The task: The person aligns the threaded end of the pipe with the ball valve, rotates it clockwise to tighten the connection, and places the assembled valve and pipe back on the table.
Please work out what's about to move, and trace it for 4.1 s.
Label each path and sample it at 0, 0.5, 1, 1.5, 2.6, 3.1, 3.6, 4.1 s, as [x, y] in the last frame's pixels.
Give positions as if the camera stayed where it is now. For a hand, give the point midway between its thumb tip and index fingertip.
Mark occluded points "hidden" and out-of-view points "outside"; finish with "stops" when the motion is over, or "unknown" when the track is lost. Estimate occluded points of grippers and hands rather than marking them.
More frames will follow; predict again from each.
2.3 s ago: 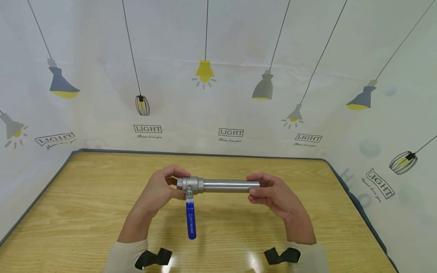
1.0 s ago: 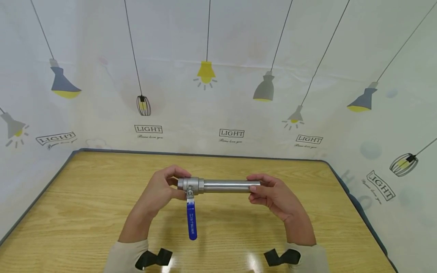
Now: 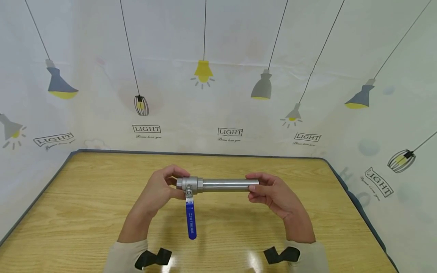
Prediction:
steel pipe: [231, 185] [231, 186] [231, 185] [230, 185] [231, 185] [231, 187] [226, 191] [223, 192]
right hand: [248, 180] [247, 179] [247, 182] [247, 180] [248, 181] [245, 185] [238, 188] [236, 192]

